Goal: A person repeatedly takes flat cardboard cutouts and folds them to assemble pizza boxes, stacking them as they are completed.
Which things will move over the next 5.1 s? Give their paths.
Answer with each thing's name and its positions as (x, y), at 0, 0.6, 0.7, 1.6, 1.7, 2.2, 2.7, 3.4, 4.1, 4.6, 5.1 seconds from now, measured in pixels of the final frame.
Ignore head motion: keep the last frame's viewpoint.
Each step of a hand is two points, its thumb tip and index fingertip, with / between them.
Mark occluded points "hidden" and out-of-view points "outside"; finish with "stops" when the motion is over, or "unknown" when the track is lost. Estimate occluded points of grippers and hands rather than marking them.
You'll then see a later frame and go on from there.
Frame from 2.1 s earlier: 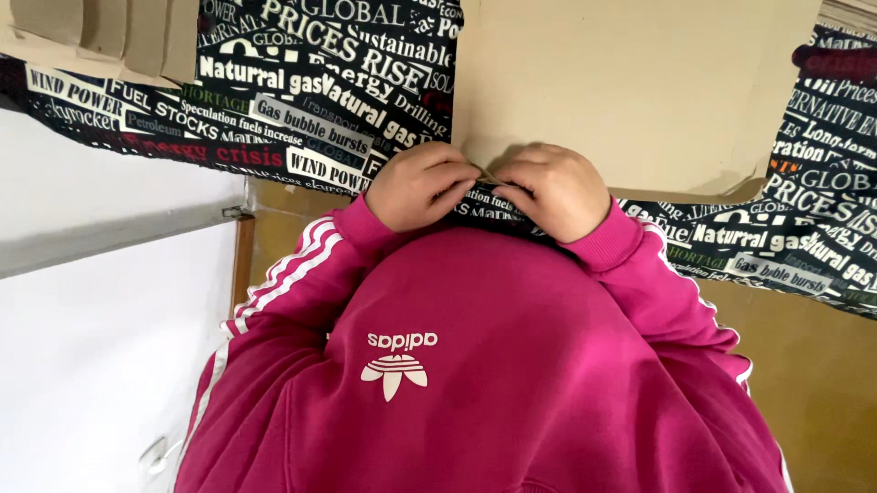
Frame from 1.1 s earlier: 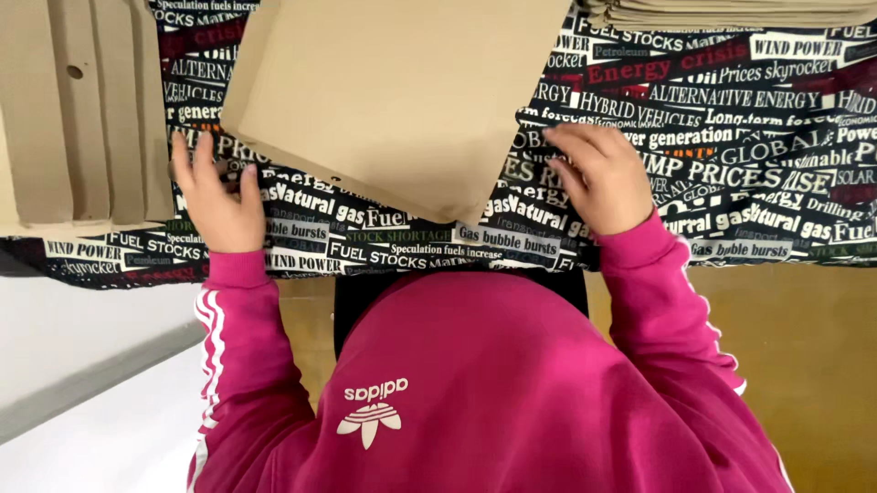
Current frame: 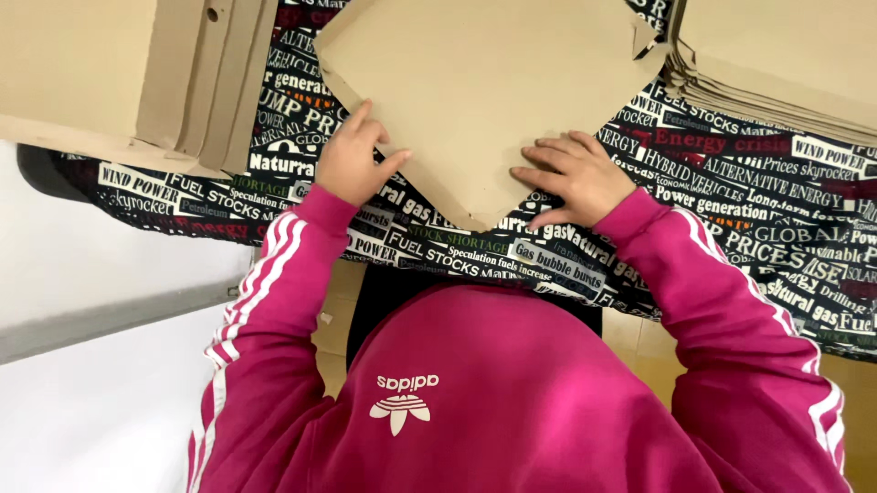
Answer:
cardboard pizza box half with finger hole: (486, 89) (479, 96) (475, 99) (498, 102) (516, 102) (481, 117) (542, 135) (542, 141) (542, 100) outside outside
left hand: (405, 155)/(382, 141) (426, 210)/(427, 201) (418, 212)/(415, 205) (444, 194)/(445, 190) (442, 196)/(445, 183) (359, 153)/(343, 108) (444, 215)/(447, 150) (449, 229)/(440, 224) (444, 212)/(441, 205) (416, 71)/(410, 67) (472, 155)/(470, 134)
right hand: (526, 231)/(514, 172) (466, 193)/(467, 187) (461, 192)/(465, 188) (468, 186)/(473, 182) (461, 193)/(469, 191) (524, 242)/(536, 179) (477, 230)/(479, 221) (461, 228)/(466, 225) (494, 235)/(492, 212) (672, 225)/(680, 210) (757, 138)/(771, 119)

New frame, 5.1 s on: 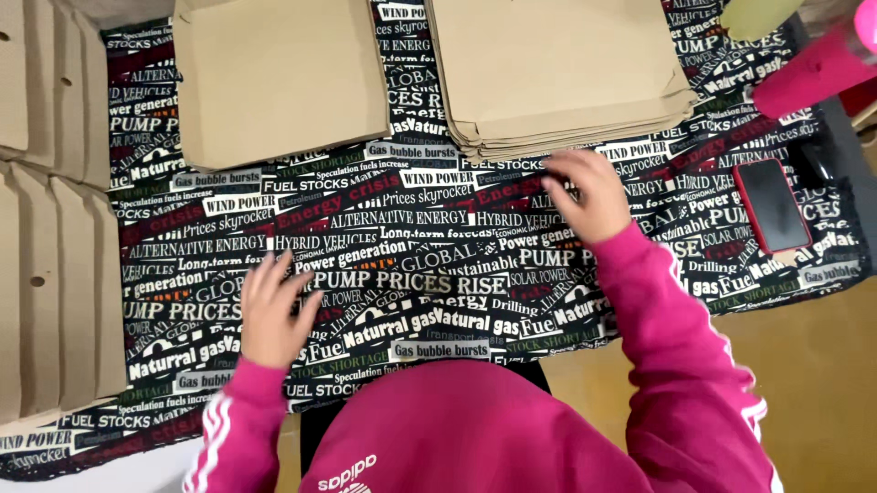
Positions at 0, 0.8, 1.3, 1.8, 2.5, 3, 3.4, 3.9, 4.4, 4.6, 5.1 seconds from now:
cardboard pizza box half with small specks: (559, 62) (548, 37) (549, 61) (547, 213) (539, 245) (533, 252) (536, 245) (543, 236) (525, 230) (525, 233) (506, 239)
left hand: (321, 290)/(312, 273) (307, 350)/(299, 342) (309, 347)/(299, 340) (388, 292)/(406, 269) (431, 337)/(434, 338) (431, 331)/(437, 328) (426, 329)/(432, 331) (430, 321)/(437, 321) (393, 293)/(423, 278) (400, 258)/(416, 245) (390, 165)/(391, 137)
right hand: (544, 181)/(543, 164) (503, 128)/(498, 119) (572, 175)/(544, 171) (621, 301)/(629, 279) (470, 334)/(466, 330) (468, 331)/(464, 327) (461, 331)/(452, 324) (456, 327)/(449, 321) (482, 366)/(468, 363) (507, 385)/(492, 376) (594, 215)/(605, 195)

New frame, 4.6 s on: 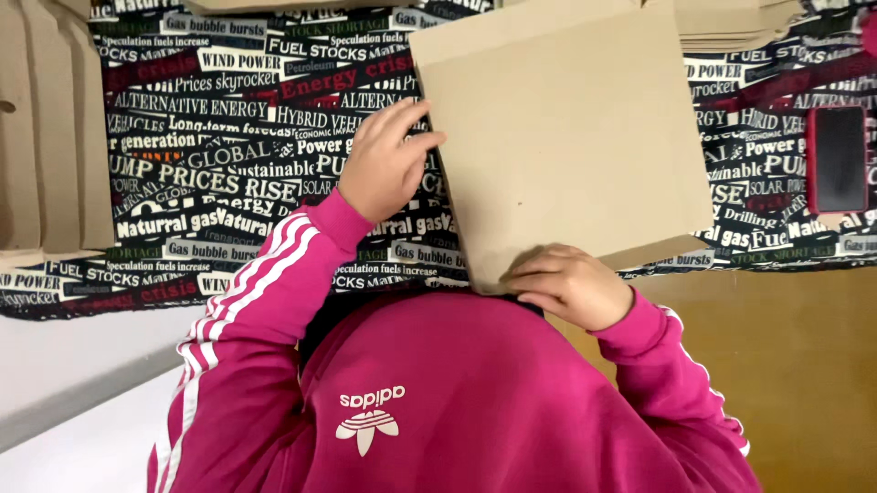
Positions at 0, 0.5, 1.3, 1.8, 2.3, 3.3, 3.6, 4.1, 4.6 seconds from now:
cardboard pizza box half with finger hole: (295, 5) (295, 5) (295, 5) (295, 5) (295, 5) outside (239, 99) (286, 138) (286, 138)
cardboard pizza box half with small specks: (562, 144) (536, 157) (506, 163) (498, 164) (476, 163) (569, 98) outside outside (216, 92)
left hand: (421, 148)/(441, 135) (422, 43)/(429, 6) (421, 20)/(433, 8) (422, 28)/(431, 20) (381, 88)/(338, 49) (312, 72)/(316, 77) (285, 196)/(287, 162) outside outside
right hand: (513, 296)/(499, 286) (640, 139)/(657, 120) (645, 50)/(640, 43) (622, 65)/(618, 42) (605, 99)/(610, 68) (654, 177)/(644, 200) (682, 113)/(635, 155) (388, 65)/outside (405, 91)/(390, 22)

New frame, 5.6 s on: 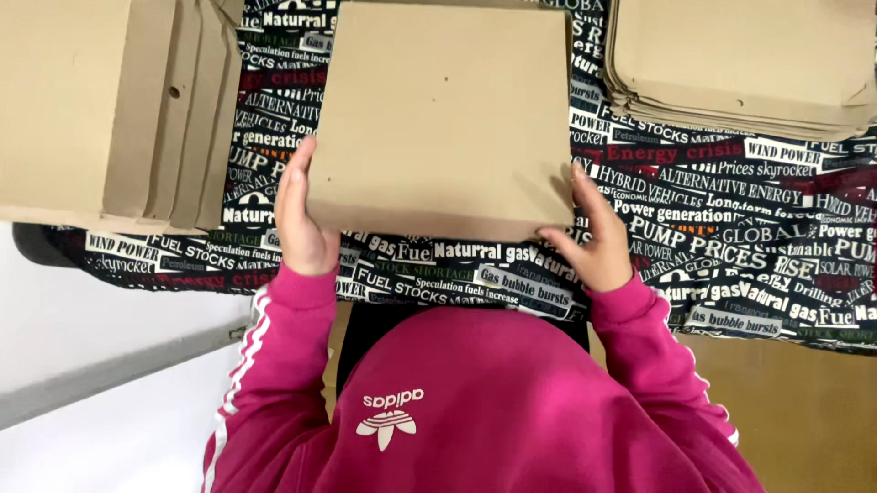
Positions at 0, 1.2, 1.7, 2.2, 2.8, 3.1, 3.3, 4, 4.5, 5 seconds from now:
cardboard pizza box half with finger hole: hidden (441, 195) (450, 187) (452, 189) hidden hidden hidden (475, 230) (474, 239) (399, 144)
cardboard pizza box half with small specks: (445, 120) (457, 115) (458, 117) (464, 115) (449, 100) (453, 95) (454, 94) (461, 124) (449, 121) (475, 179)
left hand: (295, 170)/(304, 141) (366, 182)/(353, 144) (372, 169)/(352, 141) (386, 199)/(358, 144) (384, 179)/(376, 144) (387, 187)/(371, 144) (384, 184)/(357, 129) (361, 161)/(358, 151) (367, 176)/(355, 145) (274, 108)/(278, 90)
right hand: (539, 231)/(577, 167) (534, 205)/(539, 183) (529, 210)/(534, 182) (530, 207)/(539, 182) (795, 200)/(865, 194) (850, 232)/outside (799, 202)/outside (570, 166)/(587, 135) (558, 183)/(579, 137) (617, 135)/(629, 98)

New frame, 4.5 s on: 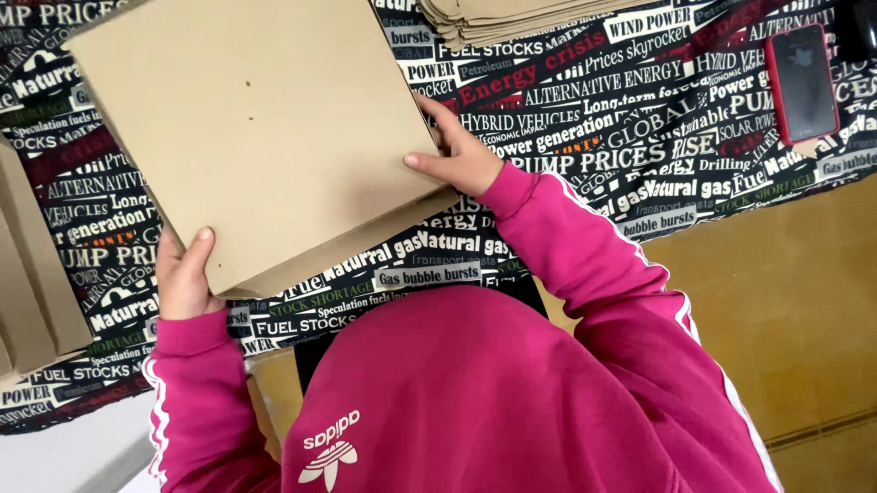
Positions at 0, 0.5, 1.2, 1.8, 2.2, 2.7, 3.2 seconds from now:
cardboard pizza box half with finger hole: (349, 249) (218, 184) (287, 164) (263, 176) (269, 178) (268, 153) (100, 229)
cardboard pizza box half with small specks: (260, 137) (316, 191) (391, 265) (371, 251) (374, 254) (357, 234) hidden
left hand: (206, 230)/(181, 199) (89, 183)/(76, 166) (241, 258)/(203, 245) (192, 240)/(160, 225) (171, 254)/(177, 227) (251, 295)/(215, 284) (105, 389)/(61, 372)
right hand: (408, 159)/(415, 94) (428, 94)/(414, 52) (419, 127)/(400, 128) (425, 117)/(419, 92) (419, 134)/(417, 105) (414, 136)/(417, 98) (432, 187)/(422, 94)

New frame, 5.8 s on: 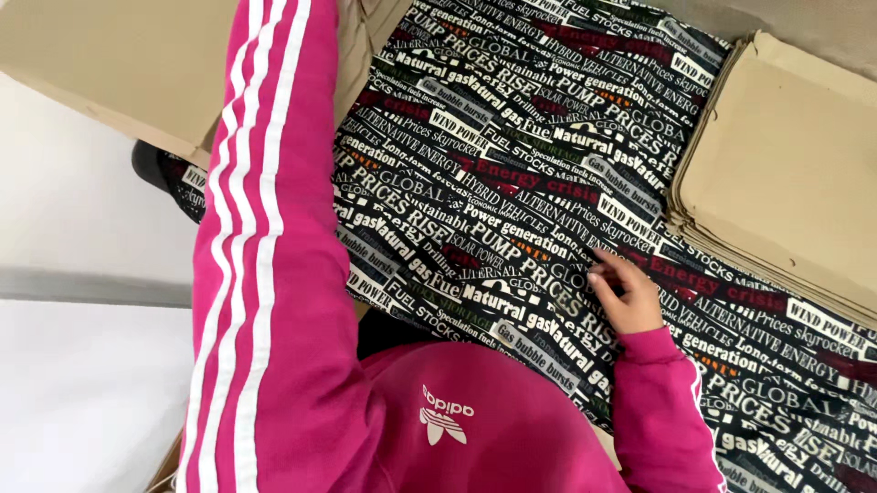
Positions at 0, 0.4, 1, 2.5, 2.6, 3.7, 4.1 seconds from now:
flat cardboard pizza box cutout: (788, 164) (788, 164) (788, 164) hidden (630, 176) (535, 256) (557, 257)
right hand: (590, 277)/(594, 249) (584, 281)/(587, 254) (657, 265)/(666, 248) unknown

